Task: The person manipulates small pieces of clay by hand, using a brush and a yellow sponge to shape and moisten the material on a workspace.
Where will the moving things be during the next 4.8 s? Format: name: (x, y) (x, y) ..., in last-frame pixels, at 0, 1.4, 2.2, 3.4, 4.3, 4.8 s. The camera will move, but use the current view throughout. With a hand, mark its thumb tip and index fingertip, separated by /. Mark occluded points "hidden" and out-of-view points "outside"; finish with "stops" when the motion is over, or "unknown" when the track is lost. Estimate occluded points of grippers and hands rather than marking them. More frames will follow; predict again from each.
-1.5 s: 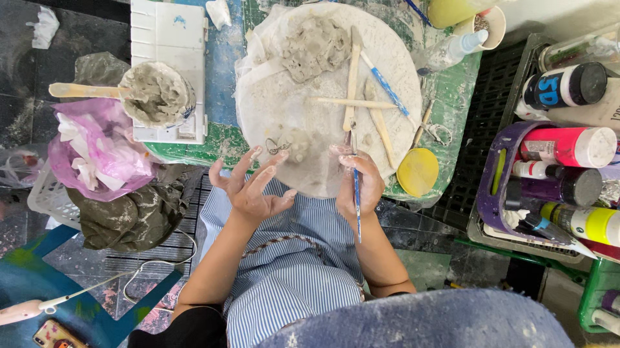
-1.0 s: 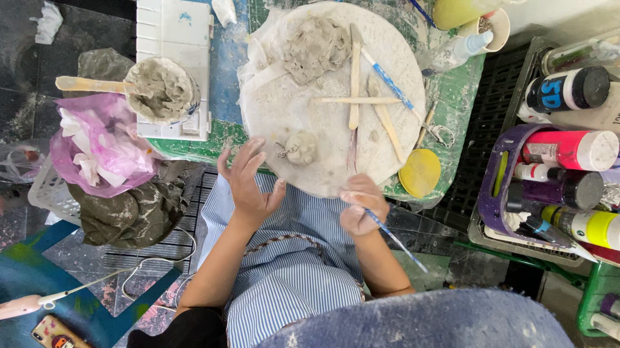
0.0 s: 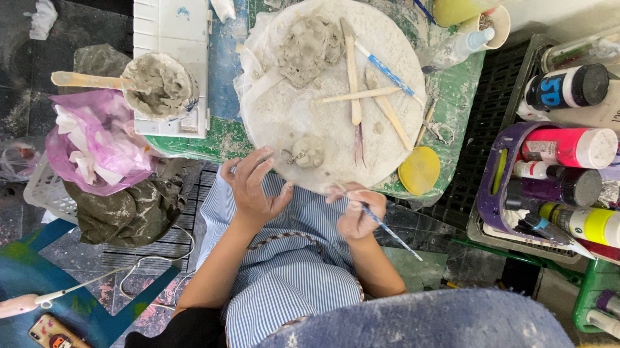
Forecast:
small clay figure with metal ring: (308, 151) (315, 163) (315, 205) (297, 217) (294, 210) (266, 176)
thin blue paintbrush: (380, 222) (369, 198) (360, 215) (372, 207) (401, 188) (312, 138)
left hand: (292, 181)/(269, 162) (310, 183)/(288, 120) (312, 211)/(291, 149) (297, 239)/(290, 171) (296, 229)/(291, 179) (278, 190)/(255, 147)
right hand: (352, 201)/(356, 192) (356, 180)/(363, 167) (317, 213)/(345, 178) (359, 209)/(353, 202) (384, 183)/(378, 175) (299, 177)/(308, 144)

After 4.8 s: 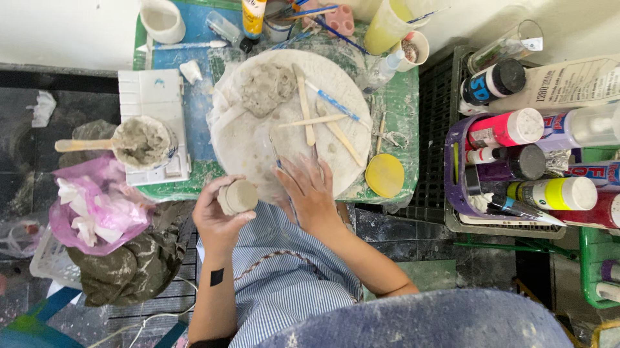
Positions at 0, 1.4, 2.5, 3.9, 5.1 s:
small clay figure with metal ring: (237, 197) (259, 187) (264, 193) (256, 196) (267, 201)
thin blue paintbrush: (278, 162) (283, 174) stops
round yellow sponge: (385, 175) (426, 138) outside (266, 201) (310, 198)
left hand: (257, 213)/(231, 179) (276, 204)/(249, 165) (281, 211)/(260, 173) (276, 215)/(252, 179) (288, 215)/(262, 186)
right hand: (276, 199)/(277, 169) (423, 139)/(433, 125) outside (280, 205)/(273, 198) (308, 200)/(303, 191)

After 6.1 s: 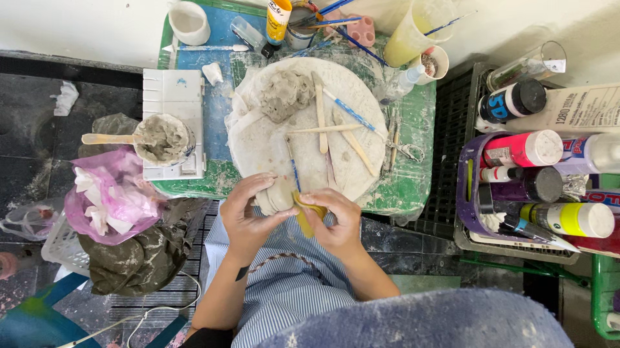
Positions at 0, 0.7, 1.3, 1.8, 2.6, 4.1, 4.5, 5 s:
small clay figure with metal ring: (276, 197) (273, 204) (283, 202) (244, 194) (263, 169) (262, 191) (270, 196) (261, 203)
round yellow sponge: (308, 211) (315, 198) (314, 188) (333, 205) (351, 196) (390, 178) stops
left hand: (297, 213)/(269, 183) (293, 227)/(271, 187) (296, 213)/(281, 188) (263, 204)/(238, 176) (267, 185)/(265, 152) (278, 223)/(241, 147) (284, 228)/(252, 154) (271, 239)/(259, 167)
right hand: (308, 210)/(307, 199) (320, 194)/(316, 186) (317, 187)/(315, 179) (339, 194)/(337, 186) (363, 183)/(363, 172) (354, 204)/(359, 190) (291, 228)/(289, 200) (284, 247)/(279, 210)

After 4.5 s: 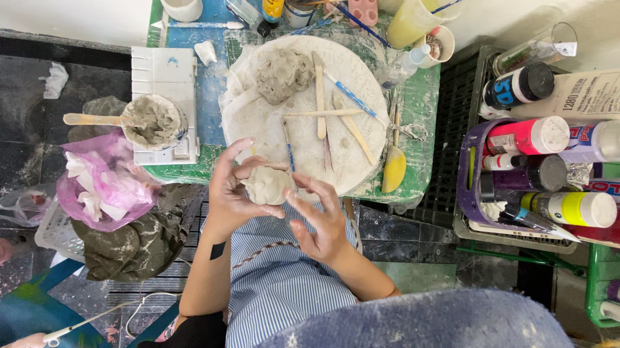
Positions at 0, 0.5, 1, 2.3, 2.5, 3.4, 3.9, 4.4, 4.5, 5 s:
small clay figure with metal ring: (267, 186) (258, 193) (258, 191) (260, 187) (269, 189) (269, 193) (265, 191) (276, 193) (277, 194) (287, 201)
round yellow sponge: (393, 169) (393, 169) (393, 169) (282, 207) (302, 190) (296, 191) (293, 215) (408, 172) (405, 173) (399, 174)
left hand: (282, 218)/(249, 142) (269, 230)/(257, 156) (269, 228)/(257, 156) (270, 220)/(265, 167) (281, 220)/(273, 169) (291, 222)/(274, 172) (286, 218)/(270, 171) (299, 211)/(252, 151) (299, 209)/(248, 150) (299, 211)/(275, 167)
right hand: (290, 219)/(287, 190) (282, 238)/(277, 201) (299, 232)/(289, 207) (291, 208)/(296, 208) (301, 195)/(308, 188) (302, 195)/(309, 193) (308, 215)/(312, 213) (409, 168)/(417, 161) (414, 168)/(424, 159) (378, 197)/(383, 183)

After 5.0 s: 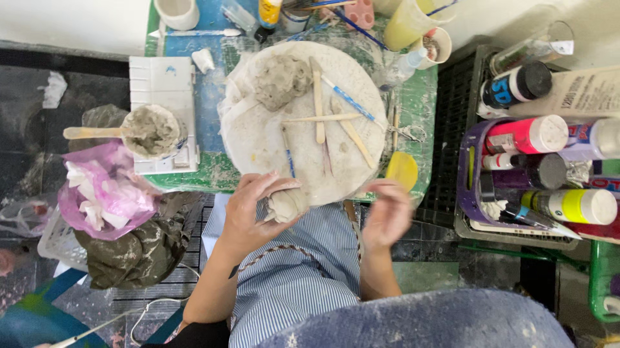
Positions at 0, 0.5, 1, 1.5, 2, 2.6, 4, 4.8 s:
small clay figure with metal ring: (288, 204) (306, 212) (301, 200) (302, 196) (313, 185) (317, 184) (318, 190) (314, 194)
left hand: (300, 215)/(276, 171) (309, 227)/(298, 178) (308, 214)/(280, 176) (302, 211)/(277, 180) (298, 209)/(268, 179) (307, 199)/(303, 188) (309, 214)/(279, 189) (301, 212)/(279, 167)
right hand: (378, 199)/(383, 185) (331, 202)/(294, 194) (331, 192)/(303, 176) (297, 219)/(309, 176) (311, 208)/(314, 168) (316, 204)/(318, 166) (333, 207)/(310, 180) (325, 212)/(309, 181)

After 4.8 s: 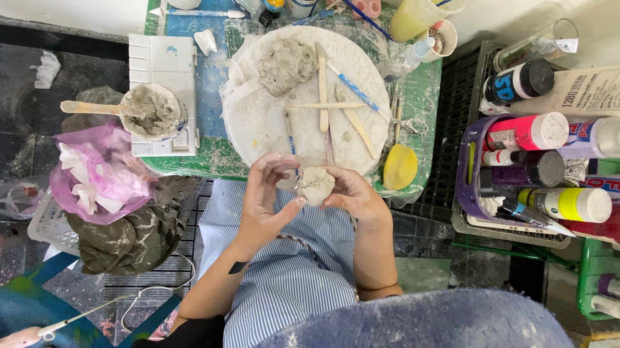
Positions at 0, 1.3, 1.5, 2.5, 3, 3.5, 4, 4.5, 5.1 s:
small clay figure with metal ring: (316, 185) (312, 186) (311, 187) (305, 184) (304, 184) (304, 184) (301, 185) (303, 185) (305, 189)
left hand: (303, 203)/(282, 157) (311, 204)/(298, 175) (308, 202)/(305, 179) (304, 197)/(311, 199) (299, 200)/(272, 156) (291, 206)/(285, 160) (291, 205)/(274, 154) (290, 203)/(266, 152) (306, 221)/(299, 195)
right hand: (327, 203)/(310, 172) (322, 206)/(308, 173) (317, 208)/(306, 173) (310, 203)/(309, 169) (302, 206)/(315, 167) (298, 197)/(321, 169) (296, 197)/(320, 170) (297, 197)/(320, 171) (303, 212)/(315, 172)

